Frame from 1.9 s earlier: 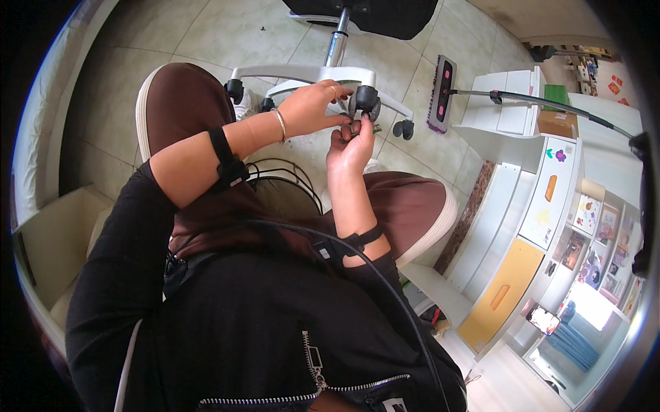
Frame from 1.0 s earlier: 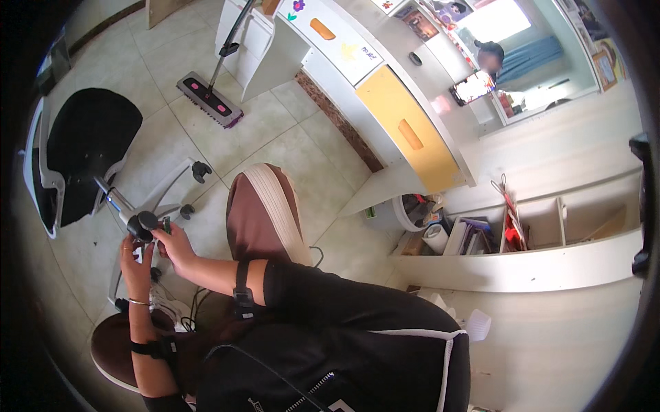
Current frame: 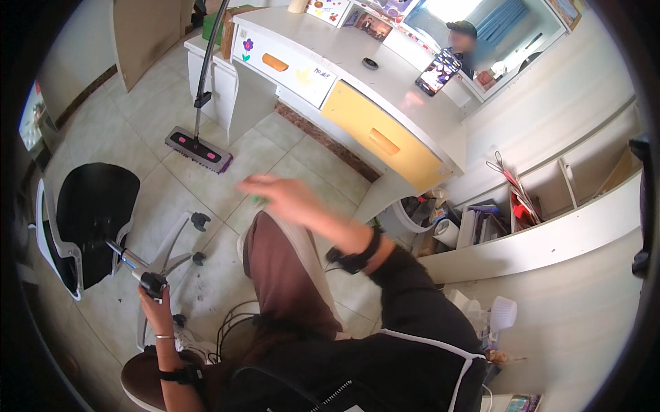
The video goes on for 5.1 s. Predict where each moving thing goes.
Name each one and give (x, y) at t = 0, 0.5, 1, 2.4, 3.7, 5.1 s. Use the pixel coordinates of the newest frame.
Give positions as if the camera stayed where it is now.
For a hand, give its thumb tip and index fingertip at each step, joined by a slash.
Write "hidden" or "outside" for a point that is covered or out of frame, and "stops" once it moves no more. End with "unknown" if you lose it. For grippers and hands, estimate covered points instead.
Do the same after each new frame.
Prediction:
black office chair caster wheel: (154, 284) (152, 287) (151, 287) (161, 271) (155, 275) (156, 274)
green lighter: (258, 199) (439, 99) hidden (188, 265) (174, 262) (178, 272)
left hand: (165, 287)/(141, 278) (159, 292)/(141, 288) (158, 292)/(141, 293) (170, 276)/(152, 273) (162, 280)/(159, 277) (167, 286)/(153, 280)
right hand: (270, 203)/(243, 191) (448, 98)/(435, 85) (460, 80)/(461, 64) (178, 272)/(182, 274) (164, 270)/(161, 262) (166, 283)/(170, 285)

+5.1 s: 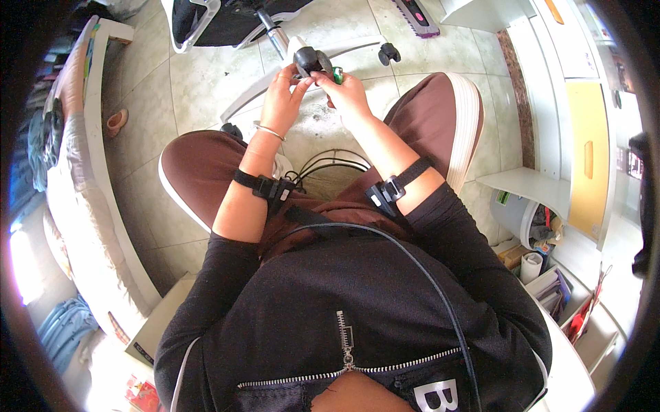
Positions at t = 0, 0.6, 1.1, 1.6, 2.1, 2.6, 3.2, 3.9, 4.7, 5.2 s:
black office chair caster wheel: (310, 62) (311, 63) (311, 63) (315, 58) (319, 58) (324, 56) (332, 51) stops
green lighter: (338, 76) (337, 72) (337, 73) (342, 68) (347, 69) (352, 67) (360, 60) (363, 56) (363, 59) (367, 88)
left hand: (312, 80)/(298, 67) (293, 64)/(320, 81) (295, 67)/(318, 79) (307, 72)/(319, 76) (322, 75)/(316, 60) (321, 74)/(314, 57) (330, 72)/(328, 52) (335, 72)/(331, 48) (329, 71)/(323, 51) (321, 67)/(329, 52)
right hand: (315, 76)/(316, 82) (314, 75)/(315, 80) (317, 74)/(316, 78) (321, 68)/(322, 71) (326, 73)/(329, 76) (330, 68)/(341, 73) (335, 62)/(346, 63) (340, 59)/(348, 61) (338, 61)/(348, 62) (351, 67)/(351, 68)

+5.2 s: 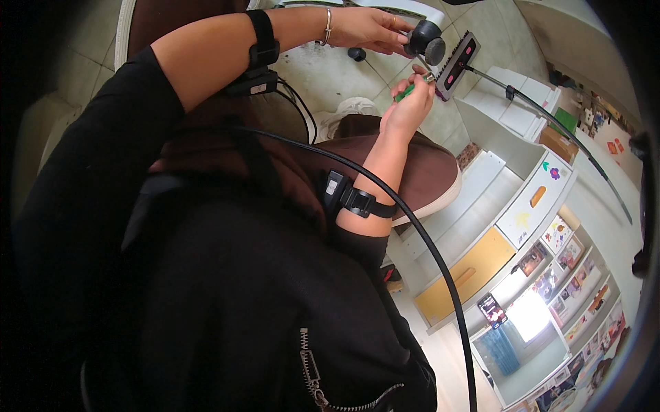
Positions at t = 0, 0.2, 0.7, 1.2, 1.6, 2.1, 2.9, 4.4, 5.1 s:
green lighter: (406, 92) (425, 80) (429, 75) (429, 73) (431, 74) (431, 73) (436, 78) (433, 72) (419, 86)
left hand: (408, 40)/(418, 39) (407, 41)/(419, 47) (400, 54)/(417, 34) (403, 55)/(417, 33) (407, 55)/(418, 34) (409, 47)/(414, 40) (411, 54)/(426, 40) (403, 56)/(416, 29) (403, 52)/(416, 32)
right hand: (421, 69)/(417, 68) (418, 70)/(414, 68) (417, 53)/(414, 57) (416, 52)/(416, 56) (416, 53)/(418, 59) (416, 52)/(415, 59) (419, 58)/(417, 65) (416, 54)/(412, 61) (407, 68)/(400, 71)

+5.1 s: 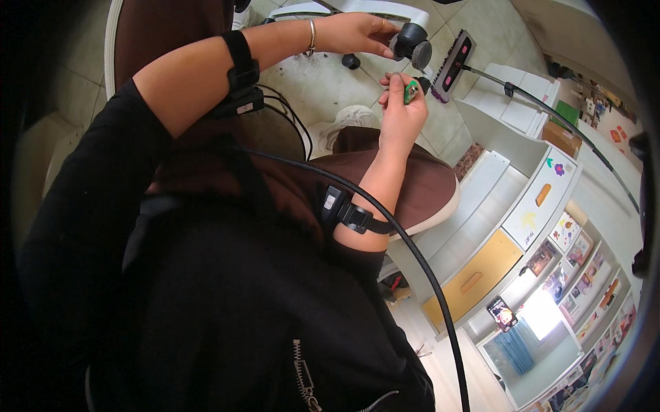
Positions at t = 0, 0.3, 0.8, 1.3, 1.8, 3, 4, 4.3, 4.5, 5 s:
green lighter: (410, 92) (411, 82) (406, 85) (428, 123) (399, 77) (394, 69) stops
right hand: (397, 74)/(391, 78) (400, 75)/(395, 78) (388, 74)/(388, 74) (452, 161)/(408, 123) (396, 65)/(388, 76) (391, 72)/(385, 71) (408, 66)/(385, 81) (408, 65)/(385, 78) stops

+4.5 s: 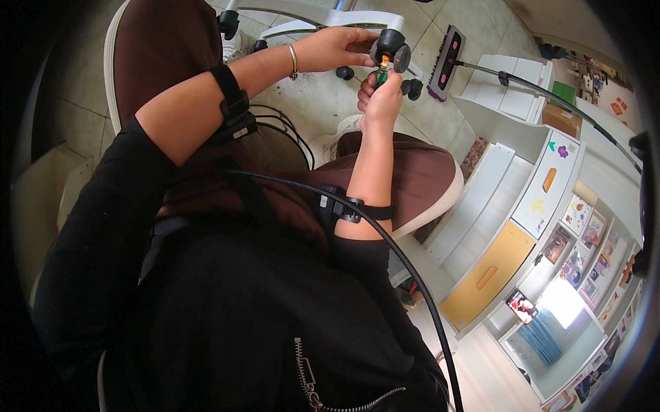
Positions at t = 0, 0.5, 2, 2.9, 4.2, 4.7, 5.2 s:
black office chair caster wheel: (391, 48) (390, 48) (359, 39) (355, 35) (356, 34) (361, 36) (362, 33)
green lighter: (382, 78) (381, 78) (372, 68) (365, 63) (365, 61) (370, 64) (372, 64)
left hand: (368, 64)/(379, 39) (367, 63)/(379, 39) (330, 46)/(339, 26) (323, 41)/(335, 20) (329, 45)/(339, 18) (338, 42)/(346, 20) (343, 39)/(350, 30)
right hand: (393, 70)/(373, 84) (391, 69)/(373, 83) (361, 53)/(361, 65) (359, 55)/(362, 61) (356, 51)/(356, 54) (361, 54)/(361, 57) (362, 55)/(362, 59)

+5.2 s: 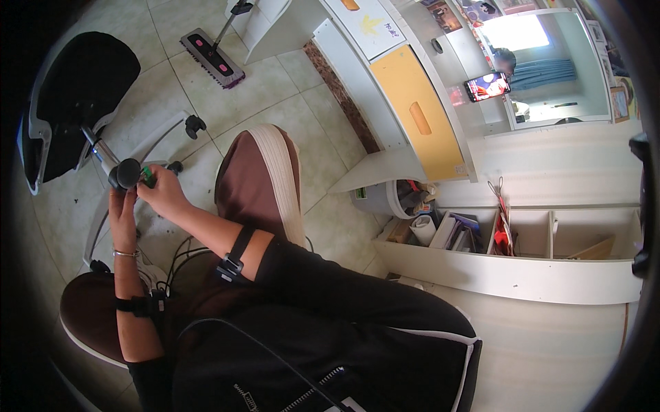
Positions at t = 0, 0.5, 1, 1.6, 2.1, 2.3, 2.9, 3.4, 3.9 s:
green lighter: (148, 176) (152, 175) (152, 180) (148, 180) (147, 178) (149, 174) (156, 166) (168, 143) (164, 169)
left hand: (127, 189)/(125, 177) (129, 185)/(125, 173) (121, 189)/(120, 173) (125, 196)/(116, 178) (129, 198)/(117, 178) (128, 197)/(118, 177) (138, 187)/(135, 172) (141, 181)/(137, 164) (118, 184)/(132, 168)
right hand: (138, 185)/(143, 183) (142, 183)/(145, 181) (143, 186)/(146, 177) (132, 189)/(142, 186) (135, 188)/(142, 184) (137, 186)/(144, 177) (141, 181)/(151, 176) (151, 153)/(157, 149) (148, 183)/(152, 180)

